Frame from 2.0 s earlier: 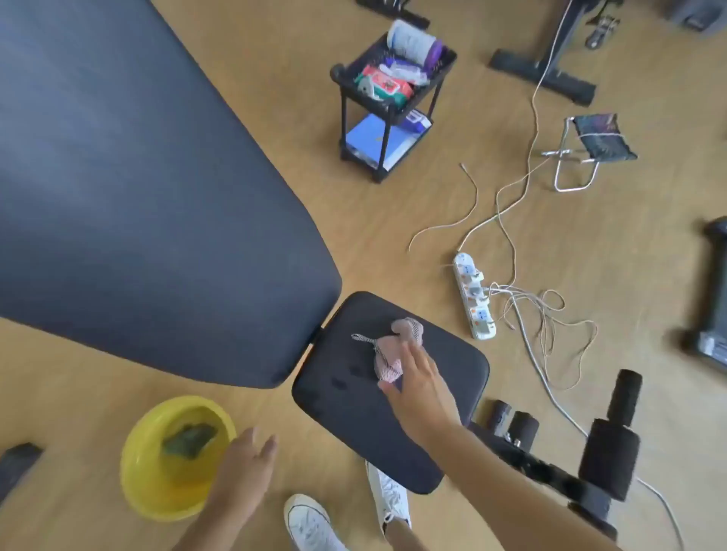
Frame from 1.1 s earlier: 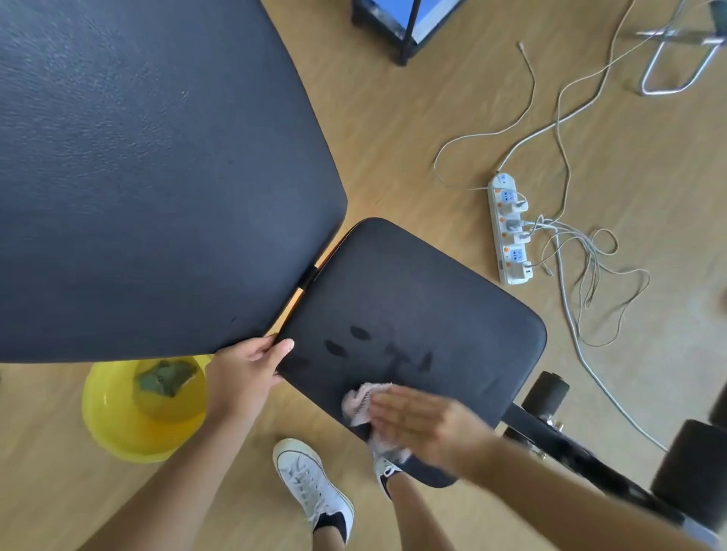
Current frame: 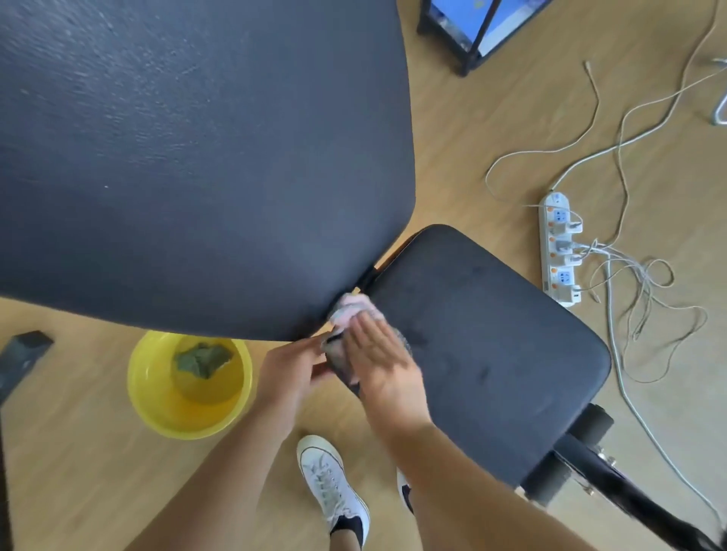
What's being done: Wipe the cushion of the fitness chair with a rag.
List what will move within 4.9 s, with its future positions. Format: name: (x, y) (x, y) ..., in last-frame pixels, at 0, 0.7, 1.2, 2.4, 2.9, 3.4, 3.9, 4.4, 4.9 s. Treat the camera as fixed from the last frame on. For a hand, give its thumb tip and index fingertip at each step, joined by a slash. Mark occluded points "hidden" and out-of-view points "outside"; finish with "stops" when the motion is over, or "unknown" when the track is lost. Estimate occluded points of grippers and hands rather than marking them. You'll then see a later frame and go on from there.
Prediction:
pink rag: (353, 327) (433, 282) (504, 289) (514, 415) (535, 373) (484, 250) (455, 246) (564, 398) (559, 406)
left hand: (327, 342)/(338, 342) (322, 337)/(330, 332) (351, 340)/(335, 337) (362, 340)/(331, 328) (355, 341)/(325, 325) (352, 339)/(326, 329) (355, 343)/(335, 334) (355, 342)/(325, 329) (356, 343)/(333, 335)
right hand: (364, 364)/(351, 338) (465, 303)/(440, 276) (535, 328)/(512, 292) (544, 426)/(524, 411) (559, 400)/(538, 368) (482, 253)/(503, 270) (447, 249)/(470, 256) (568, 395)/(568, 438) (568, 401)/(566, 433)

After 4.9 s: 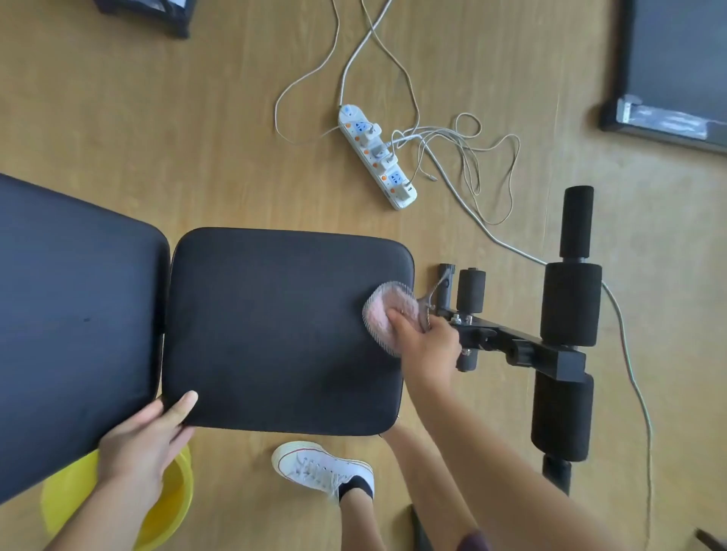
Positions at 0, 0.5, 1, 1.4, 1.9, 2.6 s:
pink rag: (391, 317) (386, 380) (208, 415) (203, 406) (299, 424) (226, 370)
left hand: (191, 390)/(179, 390) (190, 390)/(174, 389) (194, 400)/(181, 387) (183, 405)/(183, 390) (191, 387)/(181, 389) (192, 385)/(179, 387)
right hand: (393, 310)/(408, 334) (388, 376)/(392, 399) (199, 414)/(204, 442) (191, 403)/(194, 428) (293, 419)/(302, 451) (251, 373)/(212, 361)

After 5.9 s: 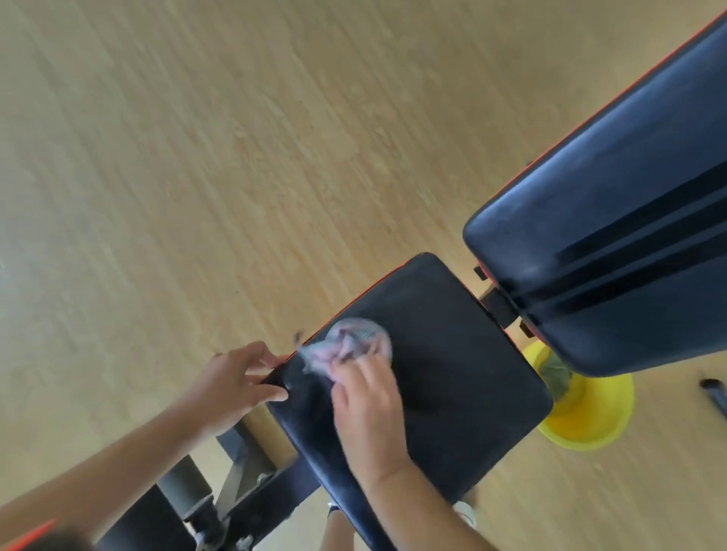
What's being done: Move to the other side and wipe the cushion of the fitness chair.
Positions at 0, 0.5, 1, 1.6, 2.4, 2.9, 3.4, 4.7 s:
pink rag: (349, 348) (275, 383) (392, 463) (417, 294) (389, 267) (477, 298) (545, 392) (351, 503)
left hand: (281, 396)/(277, 379) (250, 422)/(254, 400) (278, 406)/(304, 385) (277, 404)/(290, 390) (283, 397)/(264, 400) (281, 399)/(262, 403) (283, 397)/(263, 400) (281, 393)/(259, 401)
right hand: (366, 354)/(351, 355) (272, 404)/(272, 420) (417, 437)/(419, 454) (441, 308)/(426, 307) (396, 263)/(392, 275) (497, 306)/(496, 327) (546, 399)/(542, 403) (325, 519)/(338, 470)

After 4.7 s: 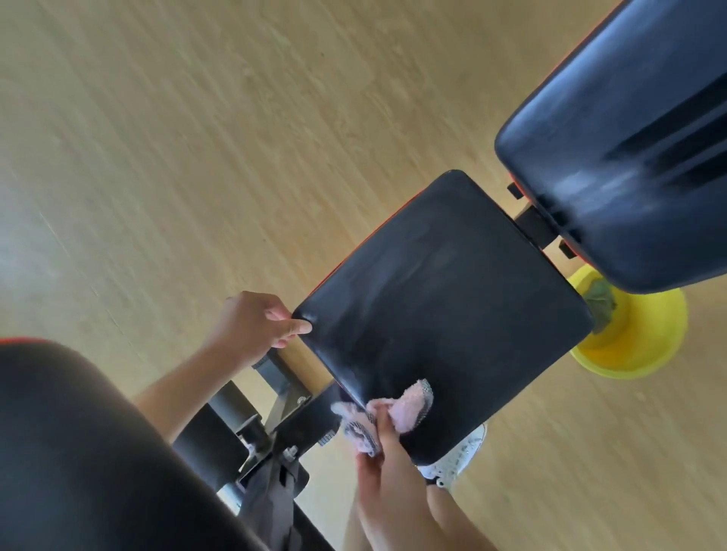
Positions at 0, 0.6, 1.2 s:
pink rag: (384, 417) (325, 443) (293, 401)
right hand: (360, 431)/(370, 390) (355, 438)/(361, 445) (334, 373)/(337, 403)

